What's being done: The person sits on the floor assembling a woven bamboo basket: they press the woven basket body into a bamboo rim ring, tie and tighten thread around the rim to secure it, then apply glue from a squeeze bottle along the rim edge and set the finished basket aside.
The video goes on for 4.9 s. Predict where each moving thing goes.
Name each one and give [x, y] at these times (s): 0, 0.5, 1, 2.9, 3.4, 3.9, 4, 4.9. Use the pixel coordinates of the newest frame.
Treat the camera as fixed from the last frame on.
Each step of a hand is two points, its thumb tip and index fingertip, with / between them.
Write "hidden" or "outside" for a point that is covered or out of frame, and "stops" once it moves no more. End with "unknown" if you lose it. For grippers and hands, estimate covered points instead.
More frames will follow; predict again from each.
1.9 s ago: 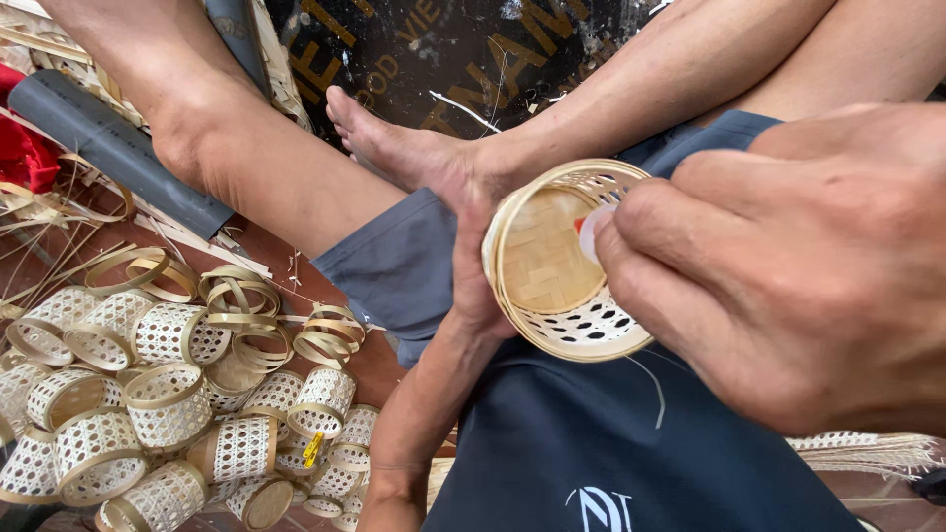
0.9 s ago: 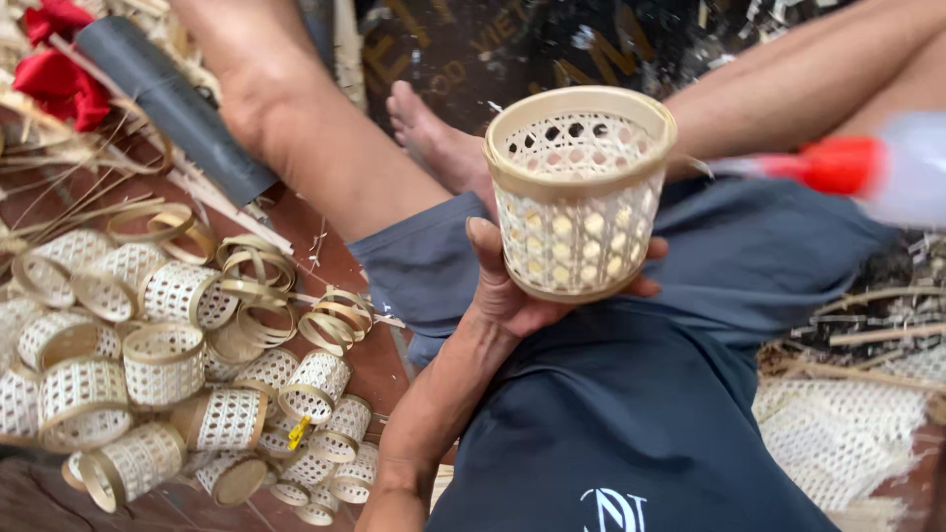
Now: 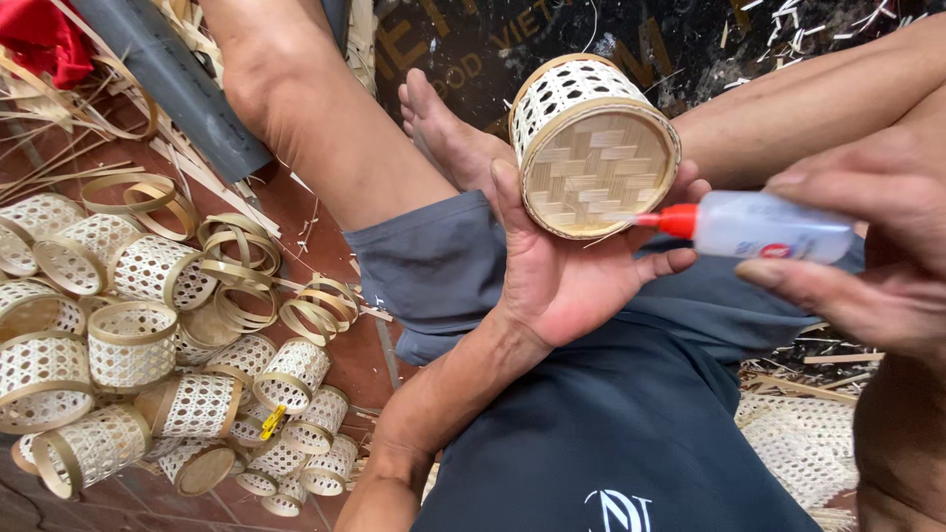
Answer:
woven bamboo basket: [591, 148] [598, 158] [531, 161] [616, 186] [574, 172] [574, 167] [571, 169] [583, 164]
glue squeeze bottle with red cap: [761, 228] [703, 246] [729, 227] [647, 271] [783, 284] [789, 283] [783, 280] [744, 302]
left hand: [488, 179]/[643, 173] [457, 203]/[562, 116] [497, 236]/[607, 135] [512, 165]/[692, 90] [478, 193]/[646, 164] [478, 192]/[644, 159] [476, 189]/[635, 148] [482, 186]/[648, 157]
right hand: [750, 266]/[778, 185] [710, 278]/[725, 208] [720, 249]/[777, 208] [641, 283]/[695, 257] [752, 303]/[833, 251] [755, 309]/[832, 249] [751, 305]/[816, 248] [708, 317]/[802, 276]

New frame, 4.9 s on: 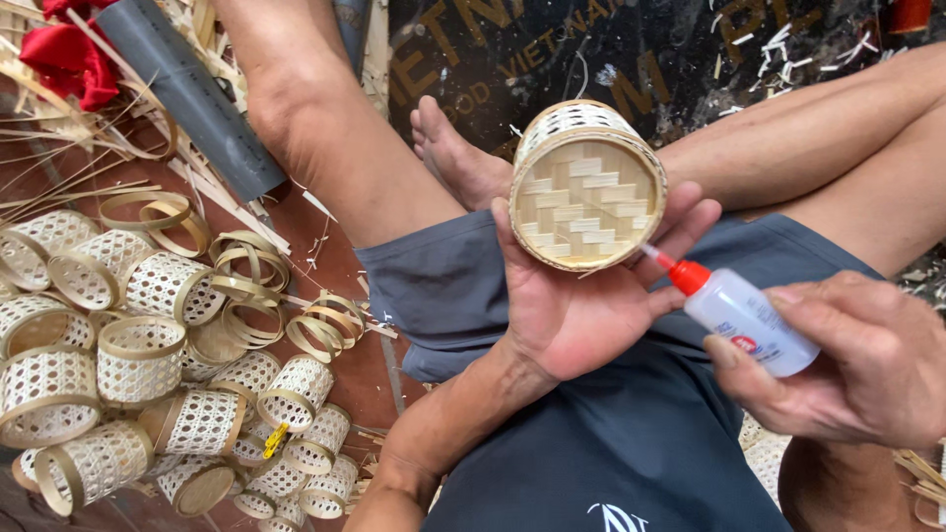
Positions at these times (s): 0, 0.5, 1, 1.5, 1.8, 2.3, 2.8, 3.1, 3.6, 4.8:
woven bamboo basket: [585, 186] [592, 181] [602, 188] [601, 191] [599, 193] [497, 102] outside [491, 22] [509, 45] [582, 74]
glue squeeze bottle with red cap: [745, 319] [711, 359] [705, 346] [709, 340] [707, 340] [831, 239] outside outside outside outside
left hand: [489, 206]/[648, 180] [498, 213]/[648, 176] [494, 220]/[638, 153] [484, 215]/[595, 137] [491, 210]/[618, 152] [462, 145]/[552, 90] [533, 60]/outside [504, 89]/outside [447, 79]/[448, 62] outside
right hand: [710, 334]/[800, 293] [685, 354]/[751, 327] [687, 338]/[746, 319] [693, 331]/[749, 311] [689, 335]/[742, 311] [819, 268]/[814, 229] outside outside outside outside

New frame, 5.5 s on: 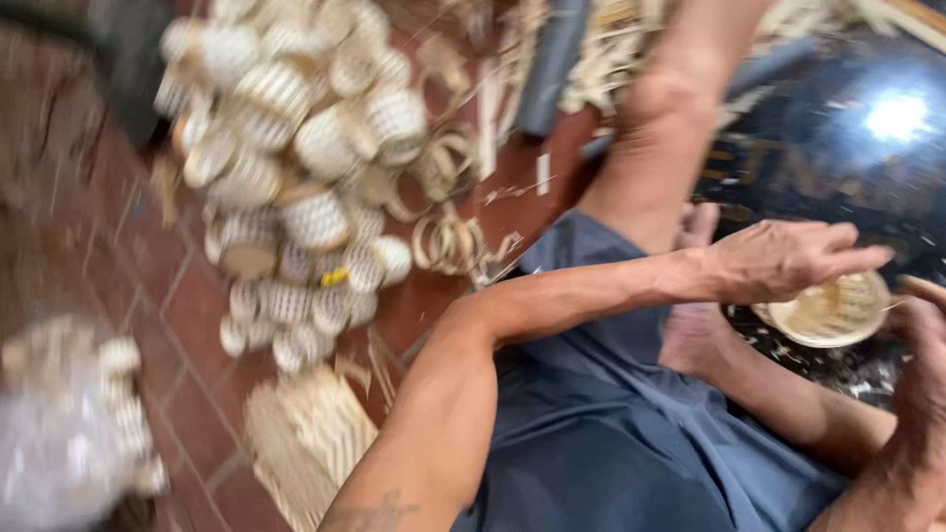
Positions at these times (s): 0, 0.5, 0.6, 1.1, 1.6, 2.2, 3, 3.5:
woven bamboo basket: [825, 300] [285, 266] [244, 261] hidden hidden hidden [344, 274] [344, 274]
small woven bamboo basket: [378, 263] [378, 263] [378, 263] [378, 263] [477, 268] [580, 273] [620, 360] [619, 383]
yellow clothespin: [334, 276] [334, 276] [334, 276] [334, 276] [471, 255] [611, 233] hidden hidden
left hand: [838, 269]/[883, 247] [237, 252]/[253, 219] [207, 277]/[208, 256] outside outside [600, 346]/[643, 356] [636, 331]/[645, 315] [607, 355]/[618, 337]
right hand: [833, 290]/[844, 257] [706, 219]/[639, 206] [741, 200]/[719, 176] [812, 282]/[819, 272] [793, 261]/[797, 253] [649, 286]/[669, 235] [692, 199]/[646, 188] [697, 198]/[647, 177]

